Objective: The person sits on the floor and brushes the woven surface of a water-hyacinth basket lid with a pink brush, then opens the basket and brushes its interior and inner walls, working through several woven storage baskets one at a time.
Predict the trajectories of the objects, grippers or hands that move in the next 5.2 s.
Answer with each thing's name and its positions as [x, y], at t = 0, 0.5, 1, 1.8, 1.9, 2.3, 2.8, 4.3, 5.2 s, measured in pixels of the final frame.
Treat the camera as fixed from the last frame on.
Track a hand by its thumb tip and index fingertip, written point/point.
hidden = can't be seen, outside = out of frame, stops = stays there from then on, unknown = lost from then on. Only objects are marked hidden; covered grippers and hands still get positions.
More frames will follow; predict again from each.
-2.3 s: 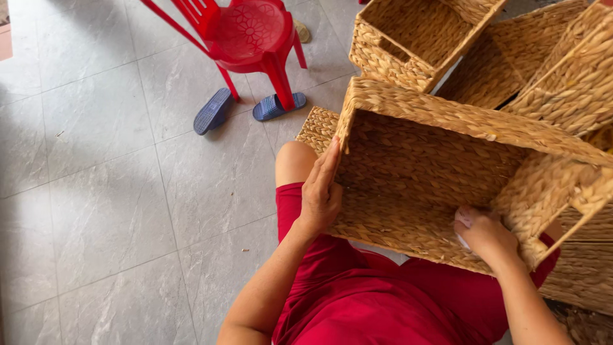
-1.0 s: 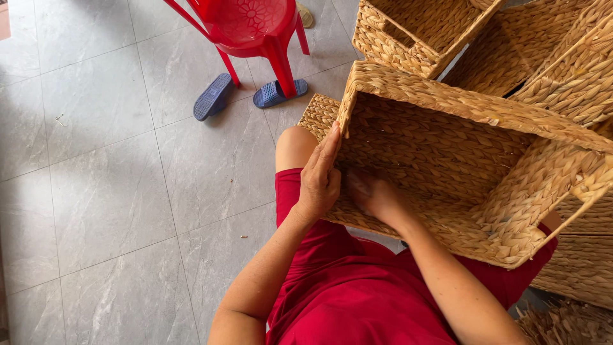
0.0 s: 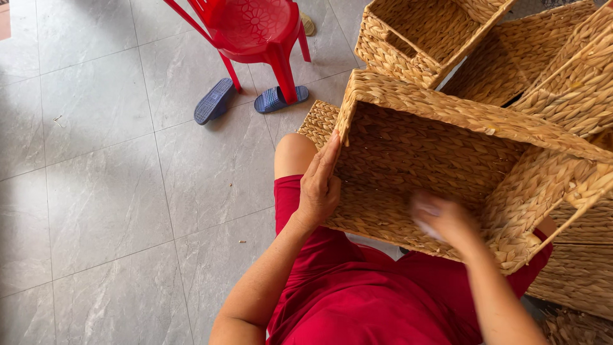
rectangular woven basket: [463, 170] [467, 172] [466, 171] [465, 172] [465, 170] [464, 172] [468, 171] [452, 174] [444, 178]
pink brush: [425, 215] [360, 194] [459, 226] [463, 228] [442, 220] [352, 200] [409, 213] [455, 230] [497, 162]
left hand: [327, 176]/[336, 137] [328, 172]/[339, 134] [326, 175]/[335, 137] [327, 175]/[337, 136] [329, 175]/[339, 137] [326, 174]/[336, 137] [332, 173]/[343, 137] [334, 170]/[345, 147] [331, 171]/[344, 156]
right hand: [419, 214]/[420, 209] [354, 192]/[364, 191] [450, 218]/[454, 212] [451, 219]/[458, 209] [433, 219]/[437, 212] [353, 211]/[353, 192] [398, 213]/[402, 201] [445, 224]/[453, 212] [470, 170]/[512, 144]

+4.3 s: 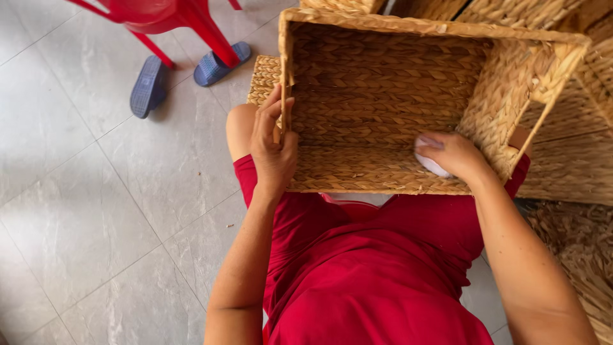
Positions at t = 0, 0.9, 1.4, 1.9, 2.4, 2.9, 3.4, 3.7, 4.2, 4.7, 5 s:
rectangular woven basket: [412, 103] [405, 109] [398, 106] [400, 107] [401, 106] [402, 105] [405, 98] [394, 107] [401, 108] [406, 106] [409, 107]
pink brush: [431, 155] [461, 74] [365, 74] [345, 90] [440, 110] [308, 123] [440, 125] [362, 116] [401, 83] [428, 75] [405, 70]
right hand: [419, 152]/[426, 137] [435, 89]/[474, 49] [358, 95]/[370, 53] [338, 101]/[342, 71] [414, 128]/[457, 80] [308, 141]/[314, 98] [422, 145]/[460, 104] [351, 143]/[372, 96] [390, 104]/[401, 59] [414, 90]/[424, 66] [391, 71]/[414, 42]

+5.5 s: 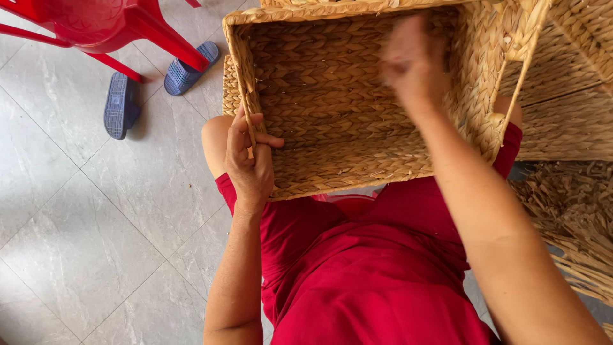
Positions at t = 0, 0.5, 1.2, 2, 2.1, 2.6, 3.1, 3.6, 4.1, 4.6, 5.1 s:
rectangular woven basket: [375, 93] [377, 92] [381, 91] [384, 88] [385, 88] [383, 87] [380, 87] [375, 90] [384, 81] [383, 86] [382, 89]
pink brush: [402, 46] [286, 64] [333, 50] [275, 56] [303, 54] [264, 57] [432, 36] [416, 42] [272, 89] [351, 91] [357, 108]
left hand: [259, 148]/[259, 120] [255, 145]/[249, 109] [262, 147]/[261, 117] [262, 143]/[260, 116] [262, 143]/[260, 115] [261, 143]/[258, 115] [260, 144]/[260, 116] [256, 147]/[252, 114] [261, 143]/[258, 116] stops
right hand: [387, 64]/[416, 19] [283, 90]/[302, 37] [320, 71]/[342, 24] [273, 84]/[282, 30] [301, 81]/[310, 32] [265, 80]/[267, 32] [411, 49]/[443, 20] [403, 61]/[434, 17] [274, 109]/[267, 73] [340, 96]/[370, 66] [351, 138]/[362, 86]

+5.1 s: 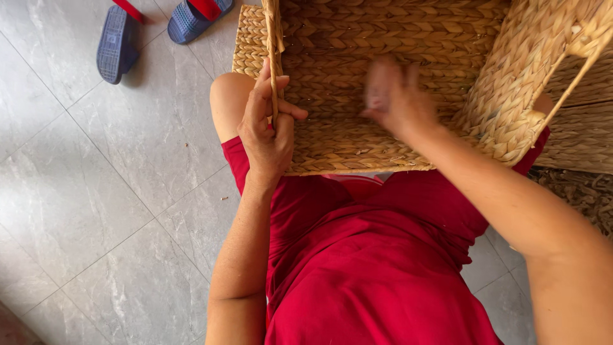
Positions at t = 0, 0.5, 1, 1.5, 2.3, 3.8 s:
rectangular woven basket: [421, 69] [401, 70] [399, 74] [398, 74] [407, 70] [393, 53]
pink brush: [380, 86] [346, 85] [409, 81] [462, 38] [458, 59] [390, 112]
left hand: [276, 113]/[280, 83] [267, 113]/[268, 77] [265, 113]/[270, 77] [264, 116]/[268, 80] [271, 131]/[282, 92] [284, 37]/outside
right hand: [368, 119]/[390, 63] [337, 116]/[350, 61] [393, 102]/[405, 67] [443, 58]/[499, 5] [436, 71]/[501, 26] [376, 132]/[403, 83]

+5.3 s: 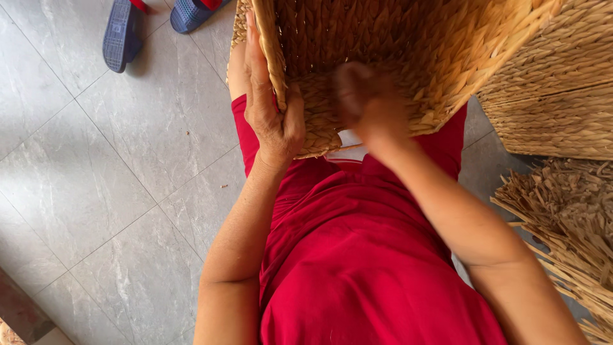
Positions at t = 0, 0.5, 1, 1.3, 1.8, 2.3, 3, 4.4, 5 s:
rectangular woven basket: [383, 58] [376, 51] [376, 31] outside outside [371, 55] [373, 59] [364, 60] [367, 58]
pink brush: [351, 91] [382, 87] [382, 70] [325, 82] [385, 67] [384, 74] [390, 67] [329, 86] [337, 98]
left hand: [281, 88]/[250, 38] [278, 88]/[245, 39] [282, 88]/[250, 32] [289, 75]/[260, 10] [290, 79]/[260, 16] [277, 90]/[245, 40] [276, 89]/[243, 41] [274, 92]/[240, 46] [276, 88]/[244, 41]
right hand: [341, 107]/[345, 67] [362, 112]/[371, 71] [366, 90]/[377, 52] [320, 99]/[320, 61] [367, 83]/[376, 43] [372, 95]/[379, 53] [375, 89]/[387, 48] [323, 107]/[332, 65] [333, 119]/[338, 83]

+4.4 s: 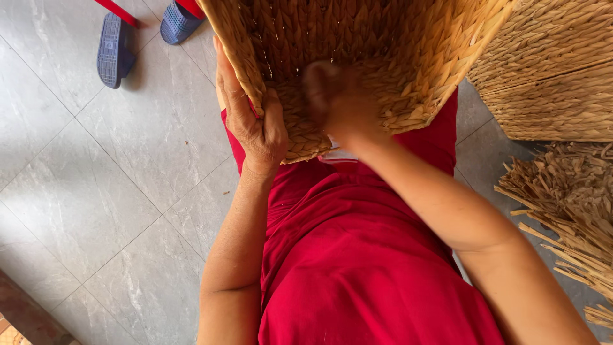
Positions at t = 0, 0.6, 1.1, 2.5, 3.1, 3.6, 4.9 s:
rectangular woven basket: [350, 59] [352, 58] [381, 15] outside [385, 22] [363, 30] [375, 19]
pink brush: [320, 86] [328, 98] [370, 74] [376, 63] [379, 88] [337, 108] [405, 76]
left hand: [262, 98]/[221, 56] [263, 94]/[225, 51] [266, 88]/[229, 30] [267, 102]/[249, 67] [216, 62]/[181, 16] [210, 52]/outside [230, 88]/[194, 48]
right hand: [315, 108]/[321, 65] [326, 120]/[328, 83] [356, 97]/[357, 54] [375, 73]/[387, 27] [373, 99]/[386, 62] [331, 115]/[336, 80] [391, 89]/[392, 52]

